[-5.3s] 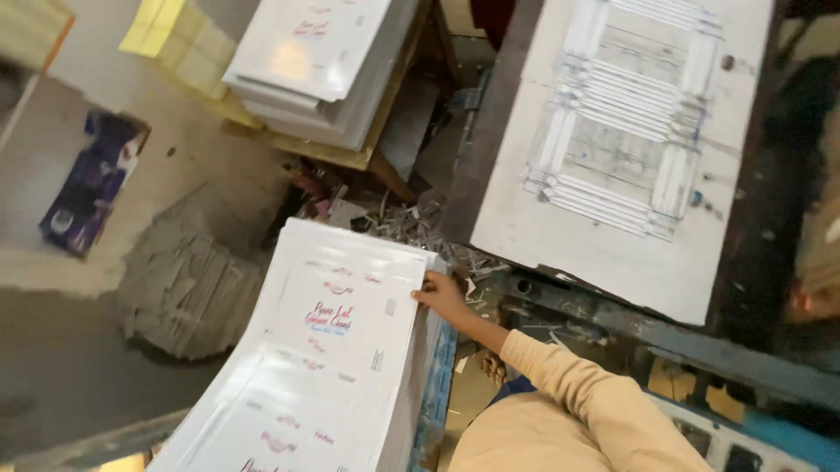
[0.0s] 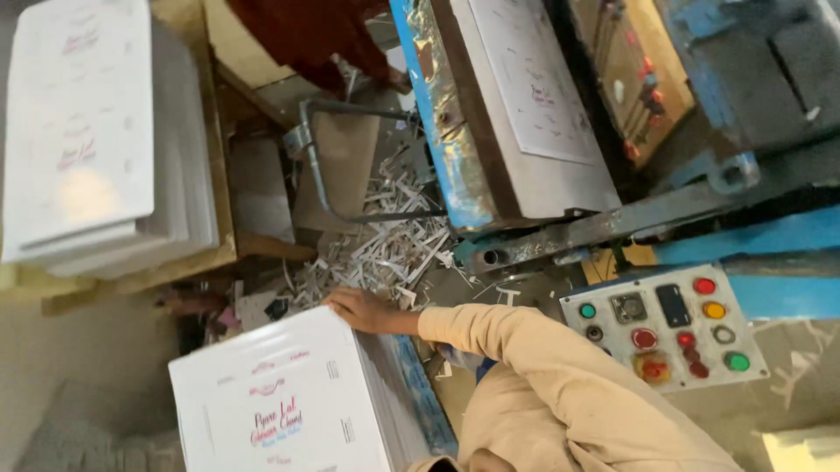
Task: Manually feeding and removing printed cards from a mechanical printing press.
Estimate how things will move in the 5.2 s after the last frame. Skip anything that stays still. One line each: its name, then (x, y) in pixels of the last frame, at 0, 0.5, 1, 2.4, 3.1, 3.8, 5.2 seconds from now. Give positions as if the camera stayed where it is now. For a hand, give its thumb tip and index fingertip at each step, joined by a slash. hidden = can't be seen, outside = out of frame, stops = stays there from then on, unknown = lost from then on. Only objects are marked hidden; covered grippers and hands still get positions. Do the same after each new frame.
white printed card sheet: (528, 59) hidden hidden outside outside outside outside
right hand: (330, 306)/(326, 305) (330, 303)/(325, 299) (390, 349)/(392, 341) (361, 299)/(355, 298) (337, 307)/(336, 301) (323, 319)/(316, 294) (370, 361)/(370, 347)

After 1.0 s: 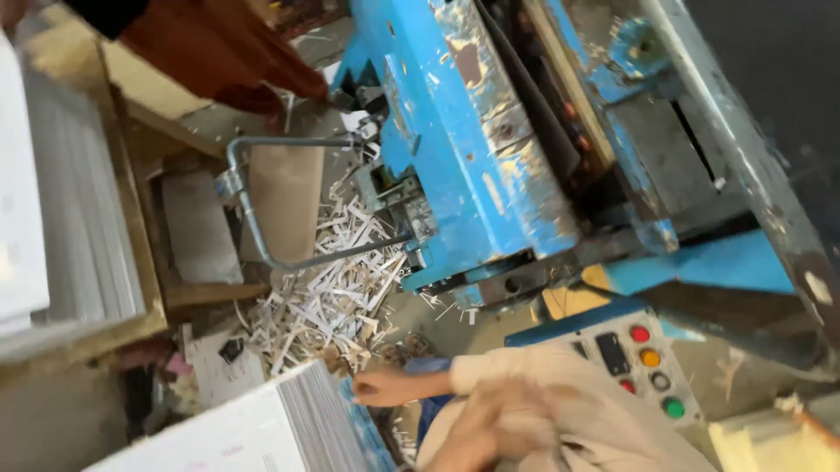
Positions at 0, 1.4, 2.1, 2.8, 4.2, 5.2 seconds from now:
left hand: (529, 467)/(533, 444) outside outside outside (439, 433)/(428, 374) outside
right hand: (357, 404)/(360, 392) (317, 362)/(312, 360) (290, 381)/(289, 374) (280, 394)/(266, 371) (339, 421)/(338, 404) (405, 272)/(389, 296)

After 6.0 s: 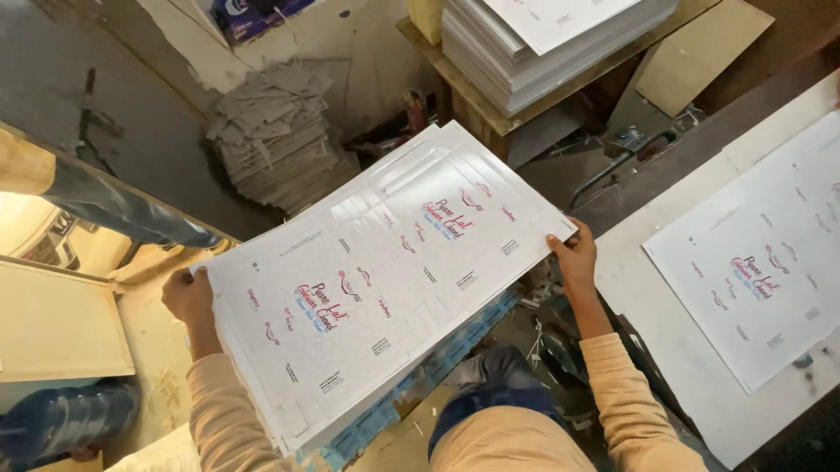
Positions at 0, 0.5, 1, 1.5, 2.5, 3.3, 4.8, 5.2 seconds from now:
white printed card sheet: (387, 266) (377, 261) (373, 262) (375, 259) (405, 236) (405, 236) hidden hidden
white printed card sheet: (791, 236) (791, 236) (791, 236) (791, 236) (791, 236) (788, 225) (376, 270) (382, 255)
left hand: (206, 268)/(193, 273) (206, 266)/(199, 270) (206, 279)/(196, 276) (209, 271)/(192, 265) (623, 274)/(633, 247) (652, 124)/(642, 118) (142, 290)/(133, 300) (217, 268)/(207, 274)
right hand: (547, 236)/(563, 218) (553, 231)/(558, 221) (542, 237)/(551, 228) (543, 235)/(554, 227) (535, 272)/(539, 259) (693, 334)/(650, 312) (565, 229)/(572, 222) (535, 208)/(543, 195)

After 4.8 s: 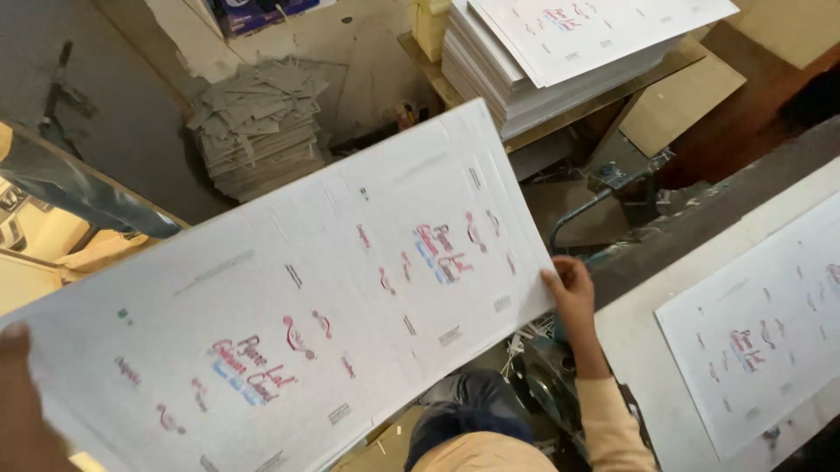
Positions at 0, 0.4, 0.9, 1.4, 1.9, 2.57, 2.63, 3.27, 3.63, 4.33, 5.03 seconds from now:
white printed card sheet: (344, 299) (353, 278) (336, 274) (353, 286) (384, 272) (384, 272) (384, 272) (384, 272) hidden hidden hidden
white printed card sheet: (785, 321) (785, 321) (785, 321) (785, 321) (785, 321) (808, 270) (819, 270) (527, 287) (405, 251) (352, 281) (378, 268)
left hand: (76, 299)/(64, 310) (171, 275)/(160, 281) (128, 279)/(119, 282) (192, 277)/(181, 280) (305, 250)/(295, 239) (664, 273)/(648, 265) (672, 274)/(660, 270) unknown
right hand: (540, 272)/(547, 264) (513, 246)/(522, 234) (516, 244)/(519, 235) (520, 256)/(525, 251) (531, 263)/(533, 260) (599, 450)/(590, 444) (615, 456)/(599, 447) (596, 334)/(580, 323) (602, 276)/(610, 261) (536, 275)/(541, 269) (539, 275)/(541, 264)

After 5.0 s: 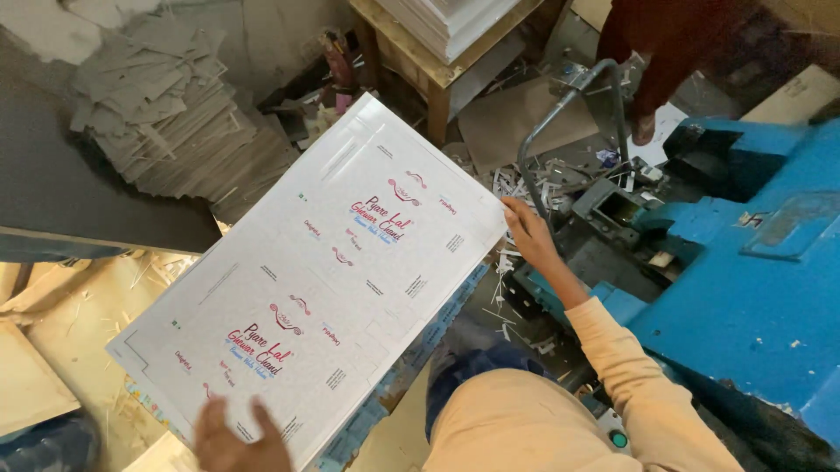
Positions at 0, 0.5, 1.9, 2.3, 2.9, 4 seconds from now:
white printed card sheet: (322, 282) (378, 269) (378, 269) hidden hidden hidden
white printed card sheet: outside outside (354, 257) (330, 261) (335, 253) (334, 265)
left hand: (256, 404)/(222, 404) (584, 357)/(585, 353) unknown
right hand: (505, 217)/(505, 202) (498, 193)/(492, 190) (555, 217)/(561, 205) (526, 182)/(526, 167) (482, 164)/(488, 147) (515, 185)/(506, 185)

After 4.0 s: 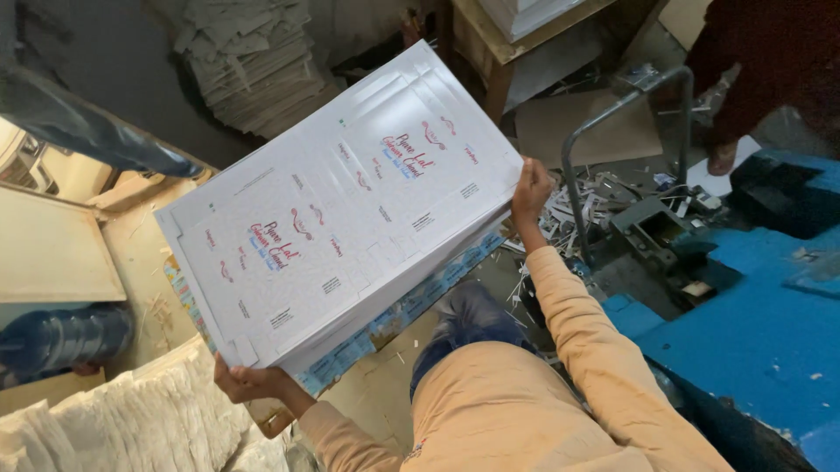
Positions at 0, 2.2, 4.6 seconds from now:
white printed card sheet: hidden (359, 217) (345, 181)
right hand: (529, 161)/(521, 161) (550, 172)/(539, 171) (529, 298)/(534, 302)

